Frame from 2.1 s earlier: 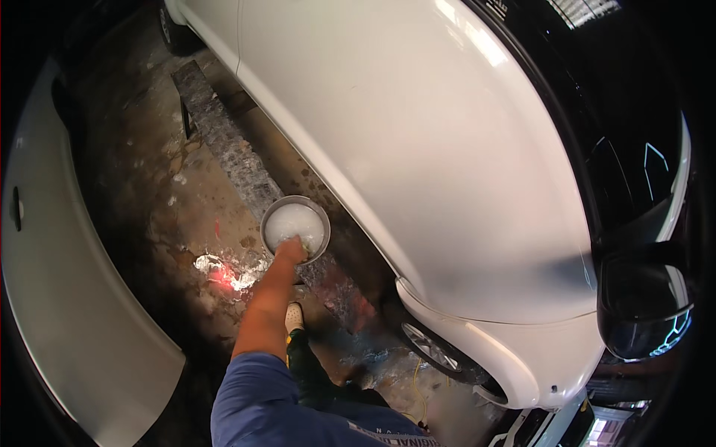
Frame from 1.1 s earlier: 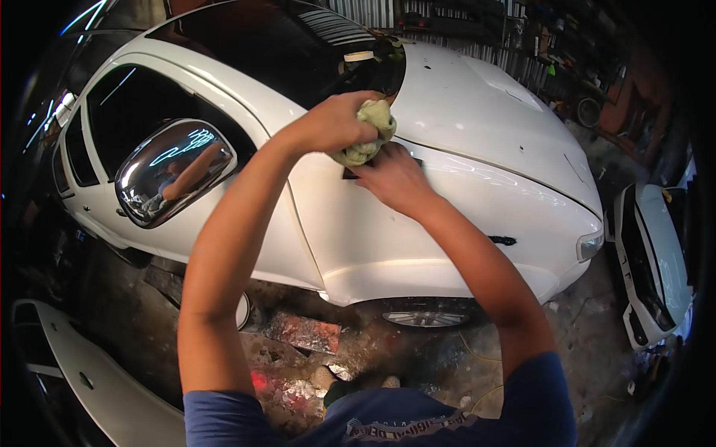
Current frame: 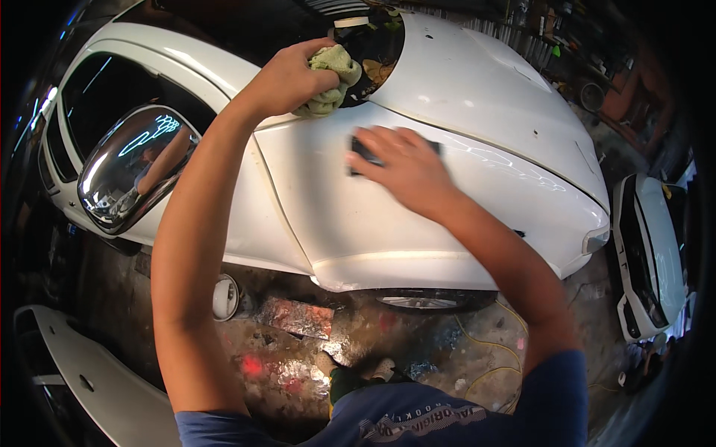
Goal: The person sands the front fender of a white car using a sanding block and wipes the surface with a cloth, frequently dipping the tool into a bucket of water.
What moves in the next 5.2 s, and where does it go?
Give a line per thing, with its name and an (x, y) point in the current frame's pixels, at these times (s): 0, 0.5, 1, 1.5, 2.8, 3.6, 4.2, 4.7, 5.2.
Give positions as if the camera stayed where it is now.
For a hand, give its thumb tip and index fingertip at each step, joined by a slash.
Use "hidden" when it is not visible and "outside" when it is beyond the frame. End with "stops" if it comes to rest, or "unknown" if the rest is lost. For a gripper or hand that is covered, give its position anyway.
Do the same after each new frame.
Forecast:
light green cloth: (331, 78) (313, 74) (308, 76) (306, 83) (392, 68) (360, 54) (305, 68) (324, 90) (314, 75)
black sanding block: (392, 156) (429, 177) (432, 179) (433, 157) (340, 119) (452, 122) (321, 160) (313, 197) (307, 161)
left hand: (331, 80)/(334, 62) (315, 73)/(308, 56) (310, 74)/(296, 62) (309, 80)/(293, 69) (392, 53)/(414, 39) (356, 26)/(374, 27) (302, 67)/(297, 50) (309, 68)/(320, 55) (297, 55)/(303, 40)
right hand: (381, 171)/(357, 157) (423, 196)/(404, 183) (424, 196)/(405, 179) (419, 173)/(408, 149) (339, 120)/(361, 105) (432, 114)/(455, 108) (302, 168)/(307, 146) (298, 198)/(301, 182) (292, 163)/(294, 143)

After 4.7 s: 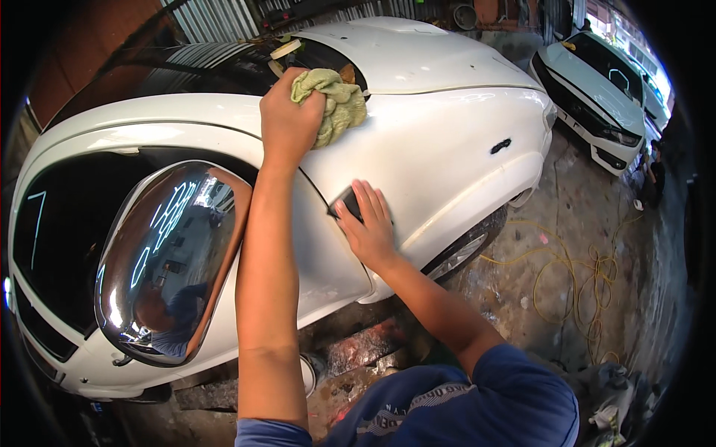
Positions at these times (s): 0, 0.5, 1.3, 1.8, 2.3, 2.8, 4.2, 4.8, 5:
light green cloth: (331, 103) (321, 91) (286, 61) (278, 74) stops
black sanding block: (354, 209) (337, 177) (358, 152) (345, 159) (343, 167) (340, 163) (319, 137) (328, 145) (341, 163)
left hand: (311, 88)/(310, 75) (299, 78)/(293, 65) (287, 66)/(271, 58) (282, 69)/(259, 71) stops
right hand: (339, 220)/(336, 202) (321, 189)/(317, 167) (361, 169)/(337, 179) (348, 178)/(327, 184) (348, 185)/(327, 191) (344, 181)/(324, 183) (323, 150)/(300, 150) (336, 162)/(312, 167) (347, 181)/(328, 184)

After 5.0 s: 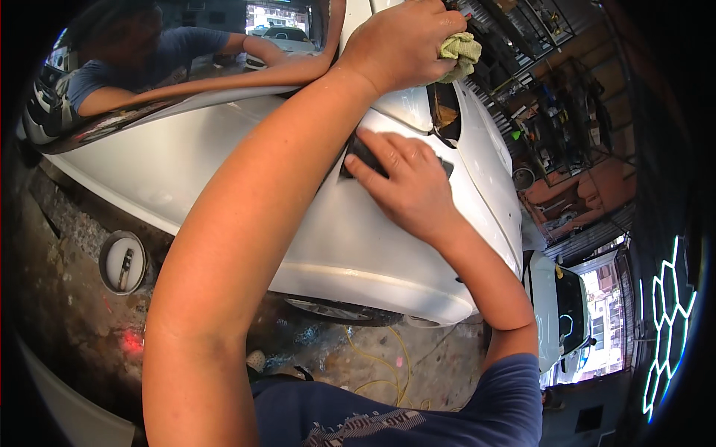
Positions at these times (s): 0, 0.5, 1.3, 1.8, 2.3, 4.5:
light green cloth: (460, 55) (459, 53) (460, 57) (465, 65) (440, 81) (464, 185)
black sanding block: (389, 161) (374, 192) (351, 219) (368, 237) (451, 245) (452, 269)
left hand: (465, 58)/(451, 35) (463, 55)/(453, 34) (463, 61)/(458, 40) (472, 66)/(463, 45) (446, 50)/(454, 35) (457, 190)/(471, 183)
right hand: (372, 179)/(359, 160) (360, 204)/(347, 188) (328, 229)/(318, 220) (349, 249)/(338, 239) (430, 257)/(427, 246) (465, 259)/(479, 264)

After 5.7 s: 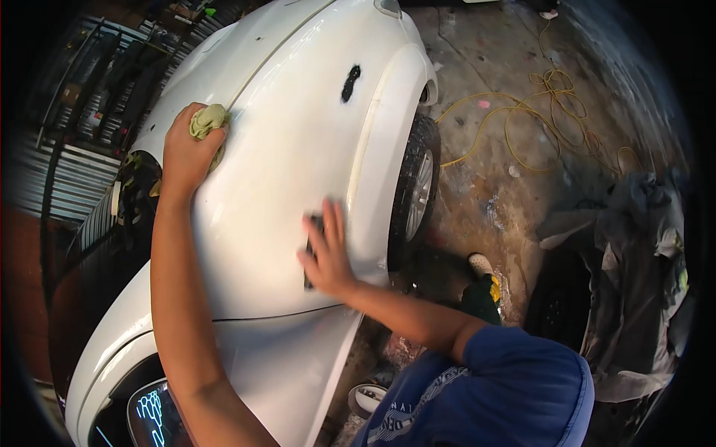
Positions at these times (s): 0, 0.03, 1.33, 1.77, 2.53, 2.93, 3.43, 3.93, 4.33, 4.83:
light green cloth: (209, 125) (210, 122) hidden (224, 95) (211, 126) (214, 120) (220, 121) (246, 87) (234, 102) (235, 105)
black sanding block: (317, 250) (318, 260) (353, 90) (361, 81) (249, 238) (278, 190) (292, 163) (359, 63) (355, 66) (356, 73)
right hand: (301, 216)/(313, 180) (302, 230)/(311, 193) (330, 86)/(330, 77) (337, 78)/(340, 73) (266, 236)/(244, 221) (270, 165)/(262, 134) (287, 142)/(289, 117) (336, 60)/(342, 39) (345, 59)/(344, 35) (347, 60)/(344, 34)

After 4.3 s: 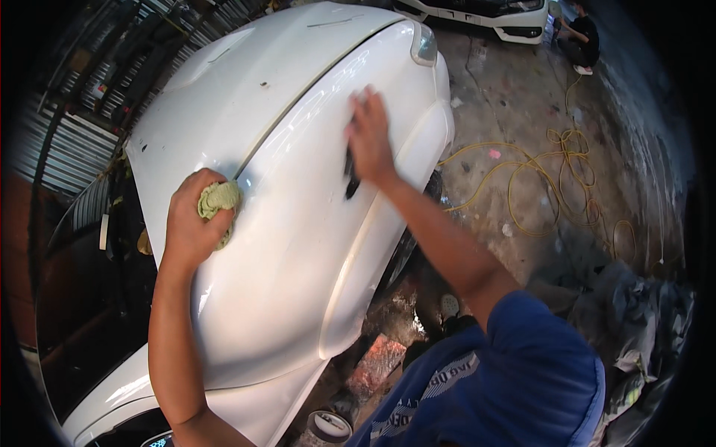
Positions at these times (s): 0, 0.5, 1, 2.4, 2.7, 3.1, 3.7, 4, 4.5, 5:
light green cloth: (219, 203) (220, 207) (219, 206) (224, 212) (222, 215) (230, 203) (223, 214) (232, 201) (235, 199) (243, 191)
black sanding block: (355, 151) (354, 158) (341, 160) (365, 131) (350, 141) (385, 92) (332, 206) (399, 87) (399, 90) (412, 83)
left hand: (228, 202)/(221, 190) (230, 210)/(224, 191) (229, 208)/(225, 188) (230, 217)/(225, 195) (228, 223)/(224, 200) (233, 214)/(228, 191) (228, 223)/(224, 200) (235, 211)/(231, 187) (237, 210)/(232, 188) (243, 203)/(239, 183)
right hand: (346, 139)/(349, 108) (348, 140)/(350, 108) (335, 136)/(328, 105) (360, 111)/(362, 79) (343, 124)/(350, 91) (370, 81)/(381, 58) (326, 168)/(325, 130) (387, 76)/(393, 57) (385, 79)/(392, 59) (388, 72)/(393, 53)

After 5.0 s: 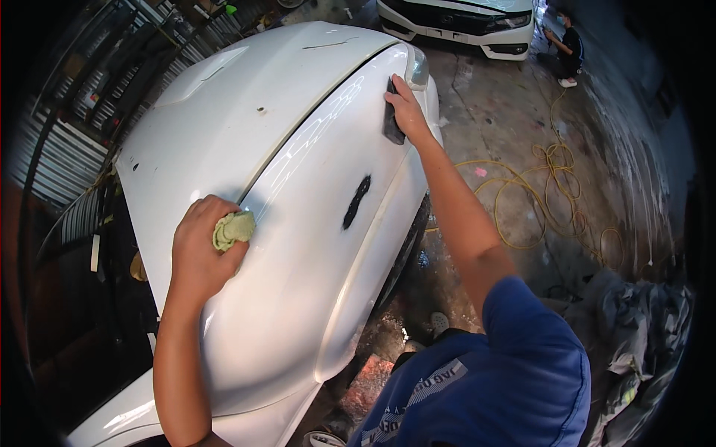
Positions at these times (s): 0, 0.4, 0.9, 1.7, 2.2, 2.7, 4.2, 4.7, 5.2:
light green cloth: (233, 230) (215, 248) (211, 244) (205, 219) (142, 381) (204, 400) (469, 108) (475, 116) (470, 98)
black sanding block: (394, 113) (329, 197) (334, 182) (342, 160) (354, 159) (287, 347) (518, 113) (465, 86) (456, 84)
left hand: (234, 242)/(229, 222) (225, 252)/(220, 231) (224, 242)/(217, 229) (209, 212)/(207, 207) (135, 366)/(121, 361) (225, 397)/(197, 392) (466, 106)/(464, 103) (470, 94)/(466, 95) (462, 87)/(458, 88)
right hand: (370, 103)/(375, 82) (315, 175)/(306, 142) (303, 207)/(289, 176) (326, 142)/(333, 116) (333, 141)/(341, 114) (276, 350)/(252, 325) (513, 116)/(507, 90) (473, 85)/(453, 61) (467, 81)/(464, 82)

